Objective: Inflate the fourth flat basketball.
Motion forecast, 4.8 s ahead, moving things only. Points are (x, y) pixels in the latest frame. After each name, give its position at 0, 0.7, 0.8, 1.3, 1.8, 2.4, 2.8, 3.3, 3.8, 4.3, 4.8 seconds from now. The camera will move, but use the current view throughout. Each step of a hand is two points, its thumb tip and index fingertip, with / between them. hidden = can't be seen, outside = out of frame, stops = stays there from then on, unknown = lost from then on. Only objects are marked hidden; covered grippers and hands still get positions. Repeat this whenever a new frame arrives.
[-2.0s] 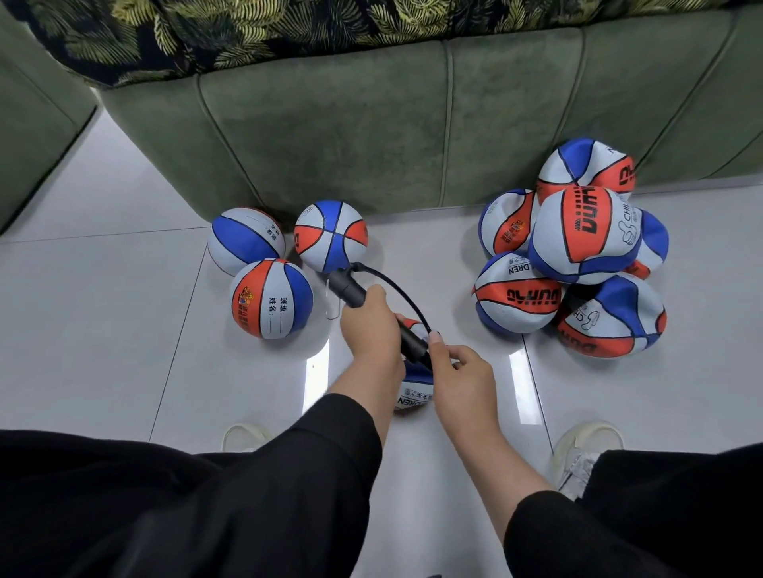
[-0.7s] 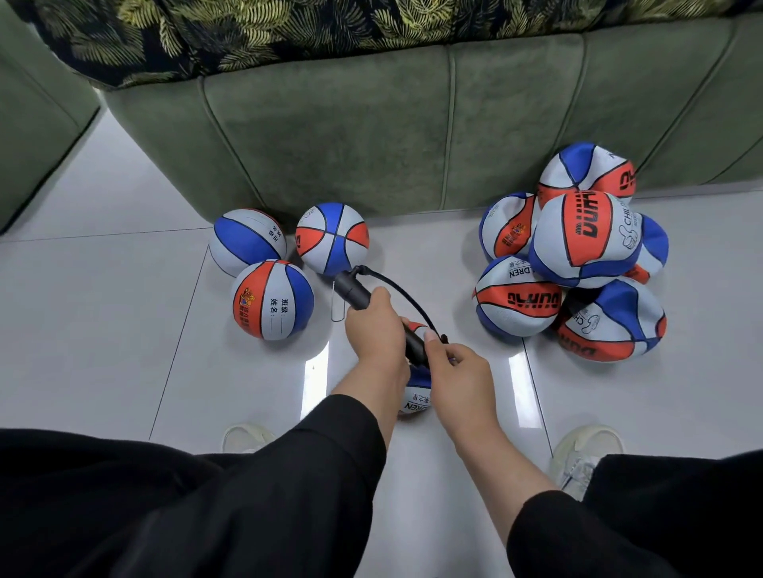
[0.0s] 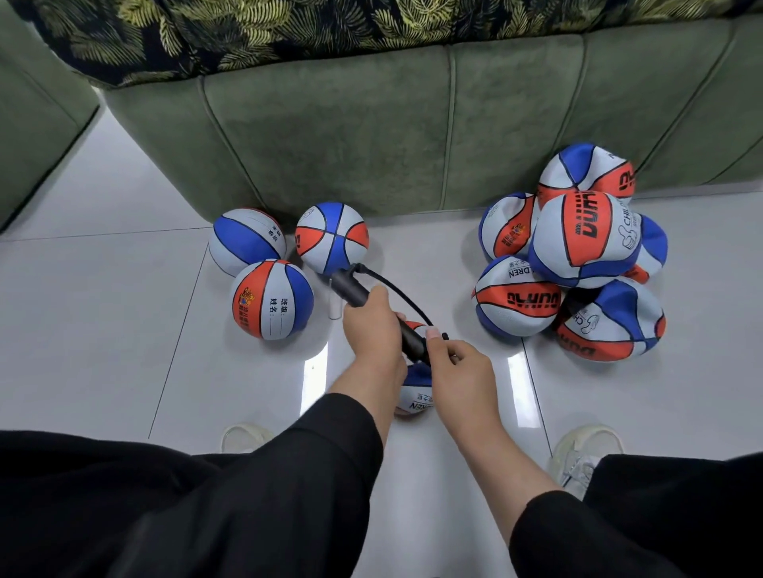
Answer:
left hand: (380, 298)/(381, 298) (371, 290)/(363, 286) (359, 285)/(350, 282) (390, 306)/(388, 309) (358, 278)/(360, 286) (373, 285)/(372, 286) (386, 307)/(384, 307) (362, 295)/(360, 293) (363, 285)/(360, 283) (382, 304)/(382, 305) (357, 288)/(355, 290)
right hand: (433, 327)/(424, 355) (445, 331)/(442, 370) (446, 336)/(450, 376) (446, 326)/(427, 361) (453, 332)/(436, 367) (446, 326)/(434, 365) (443, 324)/(435, 363) (444, 328)/(431, 361) (447, 325)/(437, 367) (452, 323)/(429, 353) (457, 331)/(448, 377)

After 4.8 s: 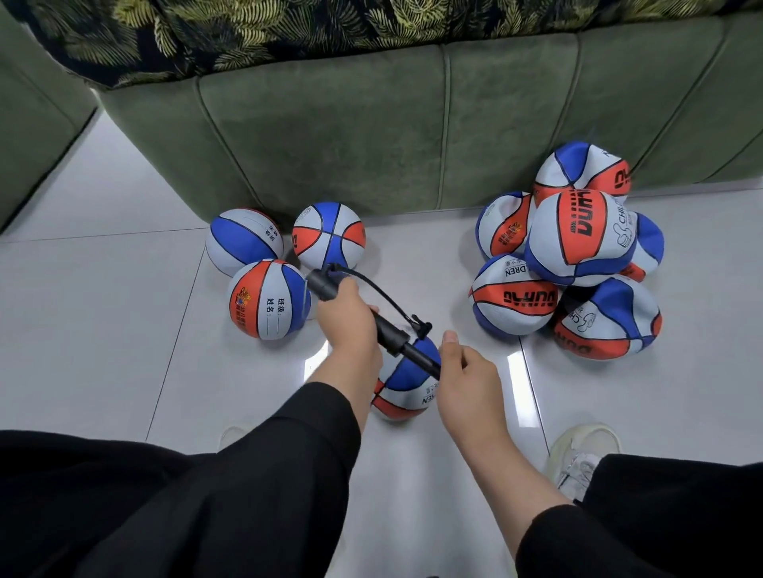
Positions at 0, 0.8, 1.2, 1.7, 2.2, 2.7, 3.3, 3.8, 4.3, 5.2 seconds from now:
black hand pump: (372, 323) (377, 325) (384, 328) (389, 333) (379, 325) (369, 321) (382, 321) (392, 333) (374, 323) (385, 331)
left hand: (352, 287)/(351, 289) (361, 295)/(361, 296) (374, 295)/(376, 298) (382, 303)/(387, 310) (369, 293)/(372, 296) (352, 286)/(350, 288) (368, 289)/(369, 293) (384, 306)/(389, 311) (358, 292)/(359, 294) (375, 301)/(379, 305)
right hand: (452, 330)/(443, 376) (440, 327)/(437, 371) (433, 323)/(423, 352) (434, 328)/(424, 350) (433, 325)/(423, 352) (433, 323)/(425, 352) (433, 318)/(423, 349) (440, 321)/(440, 361) (433, 319)/(425, 355) (438, 320)/(436, 360)

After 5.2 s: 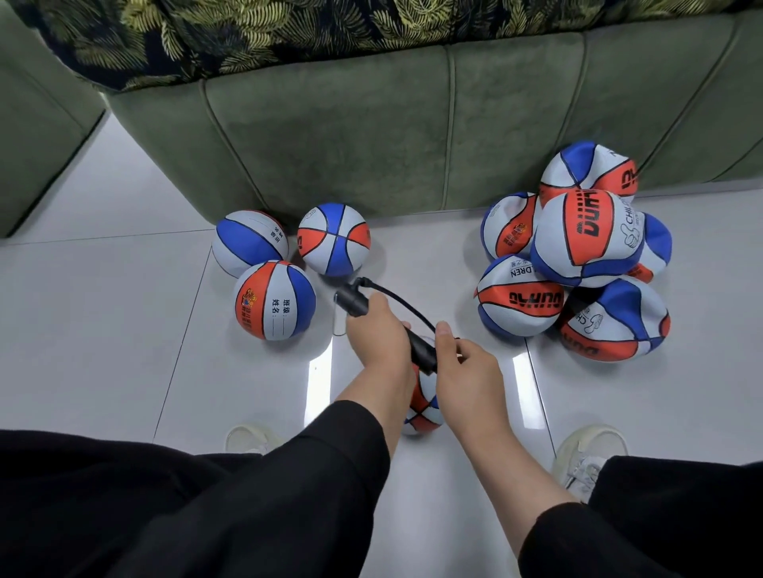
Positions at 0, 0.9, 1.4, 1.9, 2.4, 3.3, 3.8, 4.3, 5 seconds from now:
black hand pump: (391, 333) (390, 331) (392, 324) (384, 317) (397, 326) (394, 322) (393, 324) (374, 319) (383, 318)
left hand: (381, 302)/(385, 307) (381, 301)/(385, 307) (378, 295)/(382, 300) (362, 283)/(363, 291) (387, 297)/(390, 304) (381, 292)/(382, 297) (382, 296)/(385, 300) (352, 280)/(352, 287) (364, 284)/(366, 290)
right hand: (444, 322)/(442, 362) (438, 317)/(444, 360) (455, 311)/(437, 354) (475, 303)/(461, 343) (456, 307)/(434, 348) (454, 311)/(436, 352) (455, 315)/(435, 356) (458, 318)/(442, 355) (462, 311)/(445, 348)

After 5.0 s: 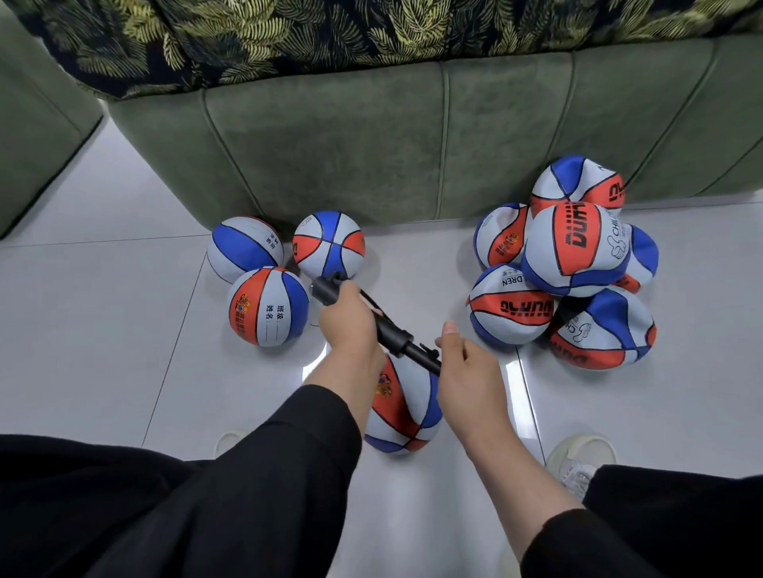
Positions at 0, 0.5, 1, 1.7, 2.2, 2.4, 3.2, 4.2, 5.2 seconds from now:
left hand: (357, 291)/(358, 297) (366, 301)/(372, 309) (340, 293)/(340, 299) (364, 300)/(369, 308) (369, 296)/(376, 302) (372, 301)/(378, 308) (375, 305)/(379, 309) (371, 300)/(376, 306) (356, 294)/(361, 302)
right hand: (452, 319)/(435, 355) (445, 319)/(434, 369) (451, 326)/(440, 361) (439, 319)/(430, 366) (453, 318)/(431, 353) (440, 318)/(419, 356) (443, 321)/(432, 370) (438, 317)/(433, 367) (435, 313)/(418, 349)

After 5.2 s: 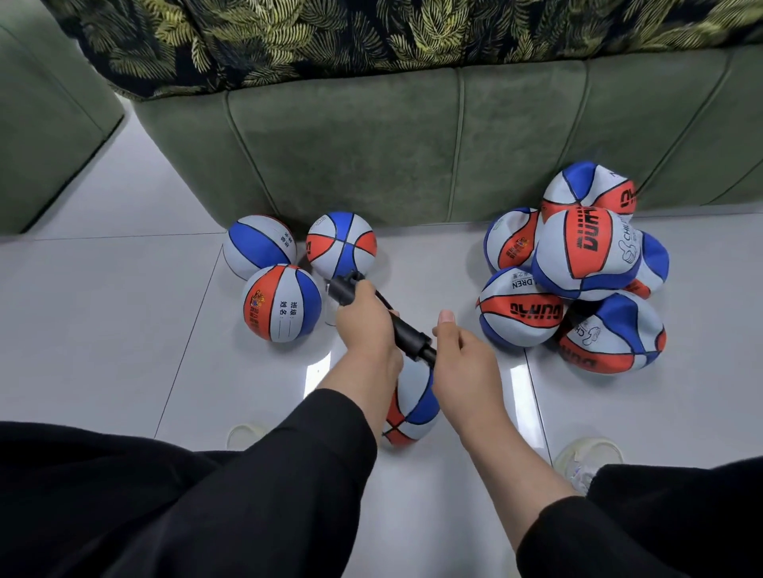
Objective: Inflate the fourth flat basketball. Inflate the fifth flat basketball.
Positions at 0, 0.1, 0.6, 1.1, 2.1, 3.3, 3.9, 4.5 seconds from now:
black hand pump: (386, 323) (375, 321) (383, 323) (386, 323) (437, 302) (431, 307) (437, 295) (464, 229)
red, white and blue basketball: (396, 397) (396, 397) (396, 397) (396, 397) (371, 346) (365, 326) (362, 332) (371, 312)
left hand: (371, 291)/(375, 298) (355, 284)/(359, 292) (361, 289)/(367, 296) (374, 269)/(387, 293) (383, 347)/(367, 317) (392, 366)/(368, 306) (383, 374)/(363, 311) (383, 324)/(354, 294)
right hand: (449, 310)/(431, 345) (457, 314)/(442, 349) (463, 313)/(441, 343) (397, 343)/(402, 366) (442, 320)/(441, 333) (402, 334)/(404, 337) (421, 332)/(424, 328) (442, 269)/(446, 277)

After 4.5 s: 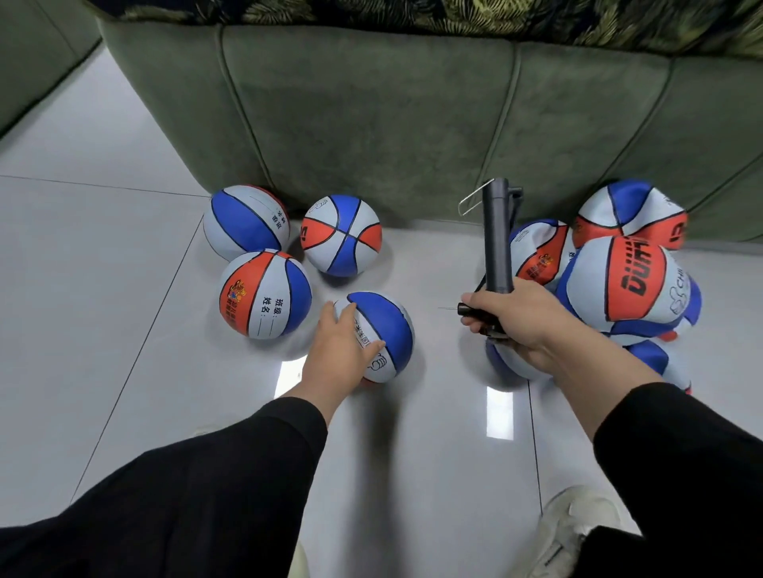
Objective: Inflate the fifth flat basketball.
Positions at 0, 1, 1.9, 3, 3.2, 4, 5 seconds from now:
black hand pump: (498, 254) (543, 209) (544, 199) outside (737, 207) (760, 121) outside
red, white and blue basketball: (371, 337) (425, 264) (429, 236) (424, 240) stops
flat red, white and blue basketball: (622, 288) (622, 288) (622, 288) (621, 291) (620, 290) (571, 240) (459, 133)
left hand: (381, 341)/(351, 301) (431, 274)/(430, 244) (437, 238)/(434, 208) (670, 309)/(580, 250) (658, 327)/(591, 242) (573, 231)/(554, 222) (423, 62)/(419, 103)
right hand: (464, 298)/(467, 308) (522, 257)/(529, 263) (525, 242)/(531, 249) (695, 241)/(700, 246) (676, 240)/(676, 245) (678, 167)/(696, 170) outside

